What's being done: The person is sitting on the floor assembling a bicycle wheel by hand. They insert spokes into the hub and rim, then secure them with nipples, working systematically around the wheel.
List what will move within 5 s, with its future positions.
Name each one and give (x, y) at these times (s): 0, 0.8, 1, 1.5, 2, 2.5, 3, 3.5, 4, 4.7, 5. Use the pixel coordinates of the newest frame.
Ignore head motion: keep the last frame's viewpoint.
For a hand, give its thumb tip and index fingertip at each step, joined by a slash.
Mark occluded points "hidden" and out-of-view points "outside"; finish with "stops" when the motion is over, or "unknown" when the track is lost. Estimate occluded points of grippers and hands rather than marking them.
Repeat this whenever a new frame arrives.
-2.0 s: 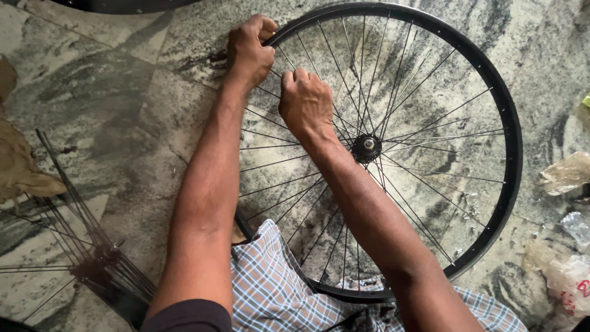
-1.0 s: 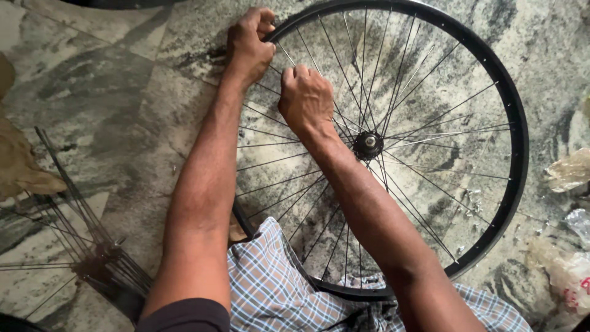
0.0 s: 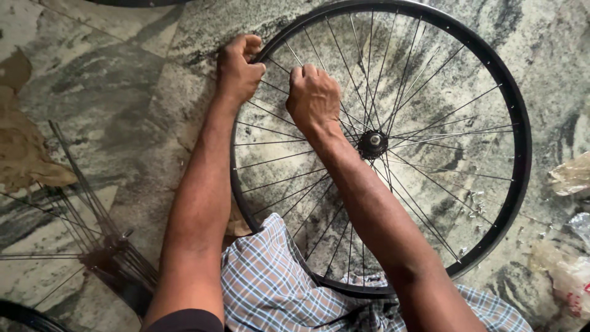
left hand: (261, 63)/(257, 41) (250, 69)/(243, 48) (245, 101)/(233, 81) (244, 105)/(236, 89) (246, 104)/(237, 89) (247, 104)/(239, 91) (247, 104)/(239, 89) (246, 146)/(228, 133) (247, 148)/(238, 138) (263, 140)/(254, 132) (268, 158)/(253, 139)
right hand: (302, 85)/(301, 81) (271, 88)/(288, 96) (259, 107)/(280, 107) (264, 108)/(274, 107) (266, 108)/(279, 110) (265, 109)/(278, 111) (252, 136)/(267, 139) (255, 139)/(266, 138) (255, 140)/(268, 139) (273, 132)/(288, 136) (272, 126)/(285, 131)

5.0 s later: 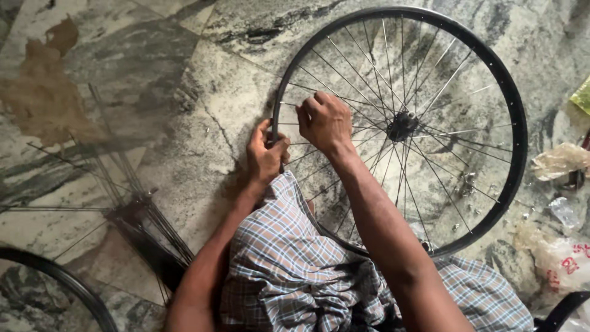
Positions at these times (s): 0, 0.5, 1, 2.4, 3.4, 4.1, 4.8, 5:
black spoked bicycle wheel: (400, 128) (400, 126) (399, 129) (411, 143) (407, 127) (406, 123) (414, 128) (411, 127)
left hand: (288, 139)/(274, 120) (286, 131)/(273, 113) (285, 124)/(274, 106) (296, 127)/(282, 107) (409, 181)/(402, 162) (419, 162)/(417, 159) (408, 221)/(393, 223) (395, 230)/(380, 220)
right hand: (297, 106)/(309, 111) (283, 118)/(301, 121) (287, 114)/(302, 116) (464, 209)/(470, 200) (455, 237)/(454, 234) (459, 236)/(461, 232) (468, 221)/(470, 215) (466, 220)/(469, 214)

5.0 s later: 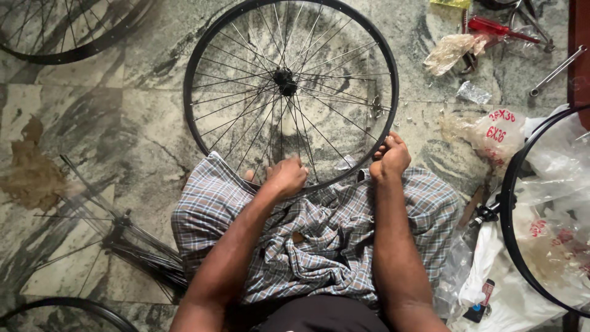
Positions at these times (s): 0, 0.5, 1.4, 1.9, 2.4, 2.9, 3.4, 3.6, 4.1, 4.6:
black spoked bicycle wheel: (286, 84) (290, 86) (283, 78) (277, 75) (273, 72) stops
left hand: (307, 168)/(298, 168) (329, 171)/(324, 169) (317, 162)/(307, 150) (314, 153)/(314, 160) (322, 149)/(326, 150) (339, 157)/(334, 160) (338, 146)/(335, 153) (338, 149)/(335, 154) (338, 153)/(335, 156) (339, 155)/(335, 157)
right hand: (388, 138)/(389, 132) (413, 132)/(412, 128) (372, 154)/(369, 154) (363, 158)/(363, 153) (359, 155)/(358, 153) (370, 160)/(369, 158) (344, 167)/(347, 165) stops

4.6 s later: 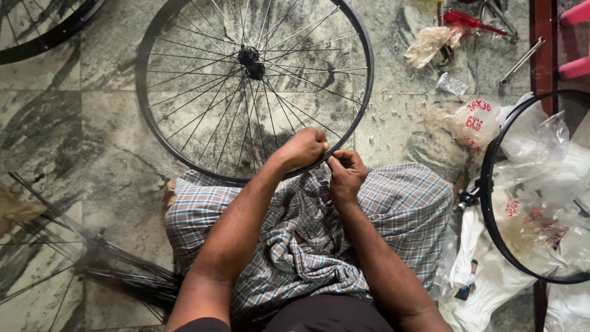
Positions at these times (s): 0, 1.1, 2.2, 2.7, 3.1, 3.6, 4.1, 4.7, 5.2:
black spoked bicycle wheel: (252, 65) (250, 64) (251, 68) (247, 64) (248, 67) (252, 75) (241, 83) (243, 89) (241, 88)
left hand: (328, 145)/(324, 148) (325, 139)/(322, 149) (323, 142)/(318, 148) (328, 149)/(326, 151) (323, 144)/(318, 153) (328, 157)/(325, 161) (316, 167)/(324, 161) (309, 178)/(307, 180) (311, 168)/(308, 174)
right hand: (330, 156)/(335, 154) (329, 154)/(331, 151) (328, 155)/(332, 154) (329, 158)/(333, 158) (329, 159)/(333, 158) (279, 84)/(291, 86) (224, 45)/(224, 51) stops

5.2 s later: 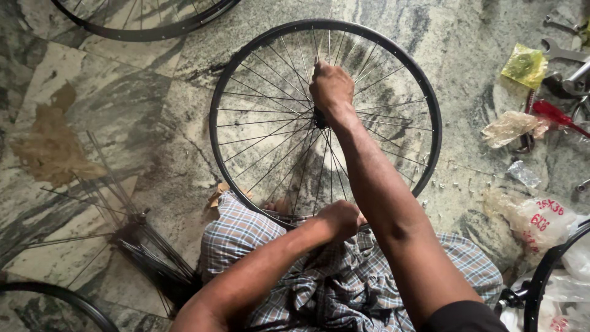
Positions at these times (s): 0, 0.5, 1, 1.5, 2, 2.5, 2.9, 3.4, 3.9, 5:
left hand: (364, 218)/(358, 221) (363, 222)/(370, 219) (351, 220)/(347, 219) (328, 179)/(318, 163) (337, 195)/(331, 196) (359, 194)/(353, 183) (358, 188)/(353, 184) (359, 176)/(351, 174) (348, 169)/(344, 173) (293, 60)/(296, 55)
right hand: (324, 73)/(320, 78) (324, 71)/(320, 78) (329, 67)/(333, 71) (399, 207)/(401, 206) (415, 192)/(417, 193) (426, 194)/(424, 199) (412, 189)/(415, 187) (354, 207)/(359, 207) (366, 200)/(362, 203) (340, 209)/(346, 212)

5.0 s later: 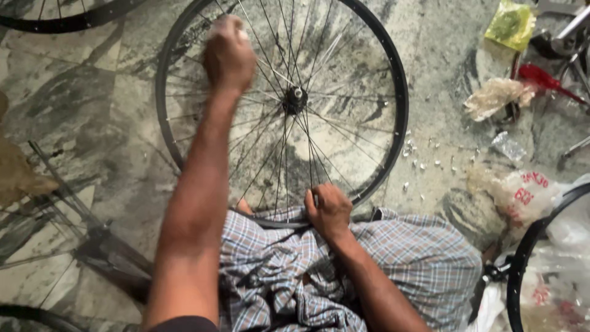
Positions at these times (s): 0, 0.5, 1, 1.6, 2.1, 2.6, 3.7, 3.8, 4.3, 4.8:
left hand: (240, 33)/(243, 26) outside outside outside outside outside outside outside outside outside
right hand: (309, 192)/(316, 195) (303, 198)/(309, 201) (305, 203)/(308, 208) (302, 199)/(309, 205) (308, 194)/(312, 186) (313, 199)/(315, 184) (313, 201)/(315, 186) (312, 202)/(315, 188) (311, 200)/(313, 186) (313, 196)/(315, 182)

